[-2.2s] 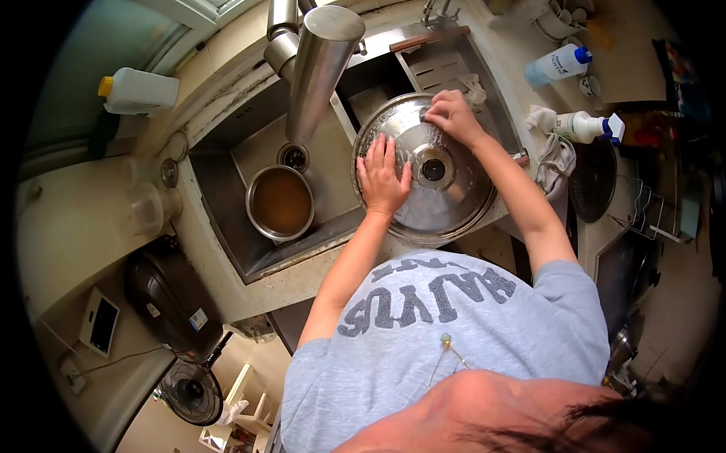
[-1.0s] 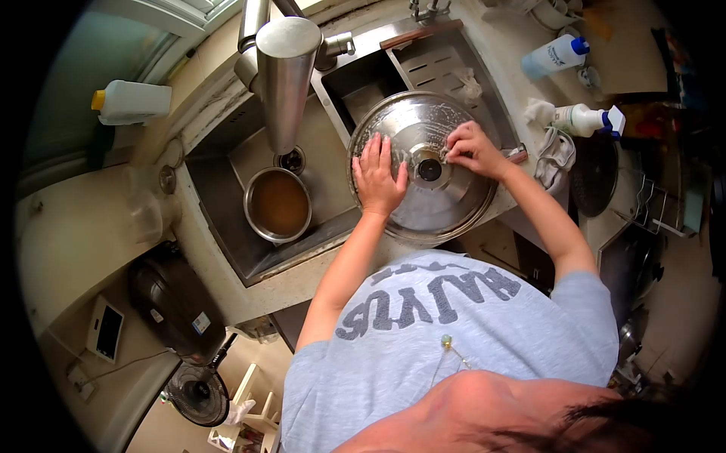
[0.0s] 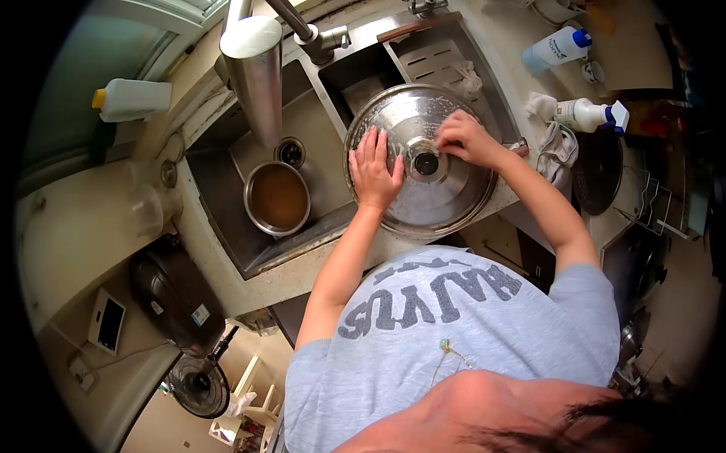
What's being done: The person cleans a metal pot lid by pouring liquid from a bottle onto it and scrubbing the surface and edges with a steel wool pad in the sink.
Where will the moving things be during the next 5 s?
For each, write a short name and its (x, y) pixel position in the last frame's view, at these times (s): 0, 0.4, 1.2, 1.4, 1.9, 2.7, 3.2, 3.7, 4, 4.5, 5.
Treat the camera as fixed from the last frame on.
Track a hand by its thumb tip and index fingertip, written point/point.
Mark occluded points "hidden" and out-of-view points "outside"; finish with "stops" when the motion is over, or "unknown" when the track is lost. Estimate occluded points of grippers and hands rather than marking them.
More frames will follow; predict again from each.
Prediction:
steel wool pad: (439, 147) (436, 147) (433, 145) (414, 148) (421, 133) (441, 153) (425, 144) (448, 161) (444, 154) hidden hidden
right hand: (442, 152)/(443, 146) (437, 151)/(438, 147) (433, 148)/(432, 145) (423, 151)/(423, 148) (423, 133)/(424, 129) (441, 154)/(444, 152) (427, 150)/(427, 146) (447, 164)/(448, 161) (437, 153)/(438, 150) (442, 160)/(444, 163) (455, 158)/(461, 150)

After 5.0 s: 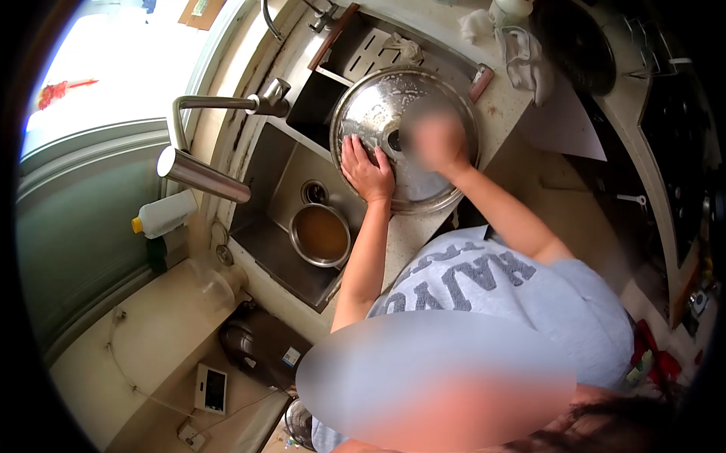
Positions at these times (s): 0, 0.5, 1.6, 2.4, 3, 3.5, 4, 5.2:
right hand: (412, 123)/(412, 112) (412, 125)/(411, 118) (414, 158)/(419, 157) (420, 155)/(423, 155) (418, 149)/(423, 152) (412, 147)/(415, 139) (412, 115)/(415, 114) (398, 121)/(398, 118)

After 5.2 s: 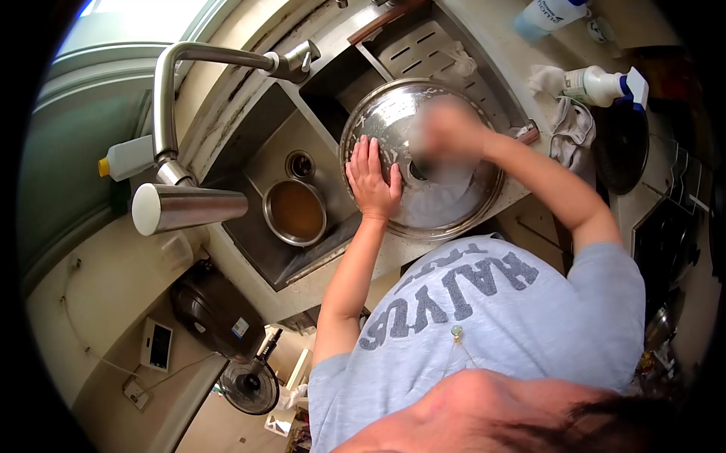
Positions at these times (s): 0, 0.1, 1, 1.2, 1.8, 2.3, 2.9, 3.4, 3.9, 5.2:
steel wool pad: hidden (411, 149) (417, 147) (430, 149) (421, 138) (411, 136) (407, 151) (447, 159) (421, 131) (430, 150)
right hand: (427, 145)/(428, 143) (416, 153)/(416, 150) (422, 149)/(422, 146) (430, 151)/(432, 148) (424, 141)/(426, 137) (420, 138)/(420, 134) (411, 155)/(412, 151) (444, 163)/(445, 161) (429, 135)/(429, 132) (432, 158)/(433, 158)

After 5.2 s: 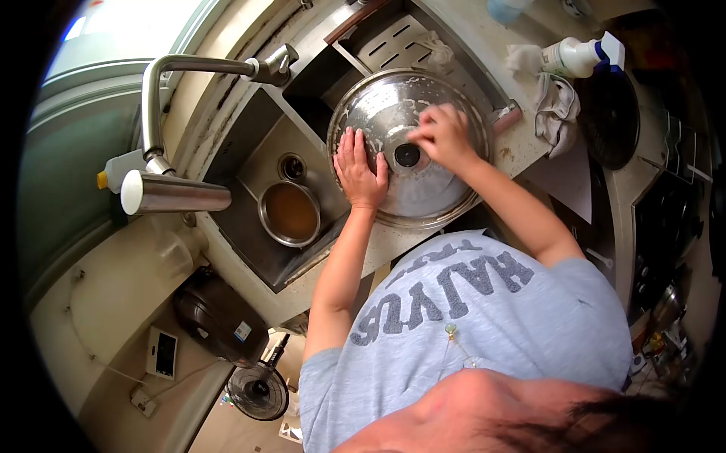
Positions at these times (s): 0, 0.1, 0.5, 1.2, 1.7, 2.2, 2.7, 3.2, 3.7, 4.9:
steel wool pad: (412, 137) (427, 154) (422, 146) (408, 188) (388, 163) (385, 159) (389, 154) (412, 130) (371, 150) (379, 81)
right hand: (414, 145)/(415, 144) (427, 156)/(426, 156) (422, 149)/(421, 149) (417, 167)/(415, 156) (412, 153)/(410, 142) (415, 156)/(413, 143) (415, 157)/(413, 143) (416, 157)/(413, 143) (416, 157)/(414, 142) (413, 159)/(409, 145)

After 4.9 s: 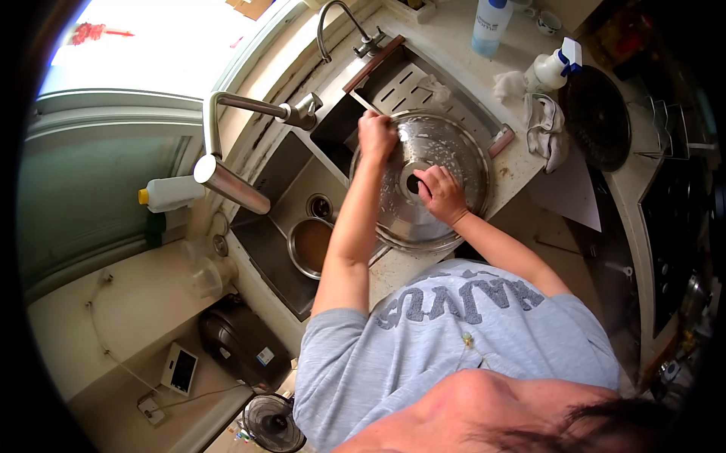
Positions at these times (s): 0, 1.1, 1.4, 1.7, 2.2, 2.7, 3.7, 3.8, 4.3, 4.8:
round metal pot lid with black knob: (417, 182) (415, 185) (412, 188) (412, 187) (413, 186) (412, 185) (401, 186) stops
steel wool pad: (389, 122) (445, 131) (394, 121) (460, 136) (467, 142) (451, 129) (457, 149) (456, 134) (465, 185) (434, 133)
left hand: (391, 124)/(389, 119) (392, 168)/(380, 151) (386, 171)/(370, 151) unknown
right hand: (421, 184)/(416, 172) (441, 132)/(444, 123) (400, 123)/(393, 123) (458, 138)/(455, 133) (465, 145)/(465, 141) (450, 133)/(449, 128) (455, 152)/(461, 140) (447, 138)/(450, 126) (462, 194)/(466, 177) (438, 140)/(439, 135)

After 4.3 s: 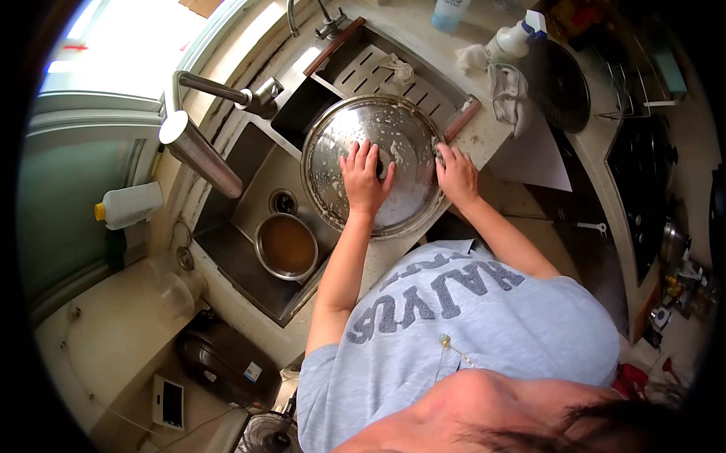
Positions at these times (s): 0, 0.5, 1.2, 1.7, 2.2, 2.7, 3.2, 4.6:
round metal pot lid with black knob: (377, 165) (373, 166) (369, 167) (364, 181) (349, 195) stops
steel wool pad: (439, 155) (401, 107) (427, 121) (418, 137) (380, 134) (400, 145) (386, 137) (386, 124)
left hand: (391, 165)/(375, 146) (390, 164)/(374, 146) (387, 163)/(372, 146) (379, 181)/(374, 164) (360, 195)/(352, 177) stops
right hand: (437, 165)/(438, 147) (406, 114)/(406, 109) (426, 132)/(428, 128) (414, 143)/(411, 130) (379, 141)/(377, 131) (396, 149)/(391, 137) (383, 145)/(378, 134) (384, 126)/(381, 122)

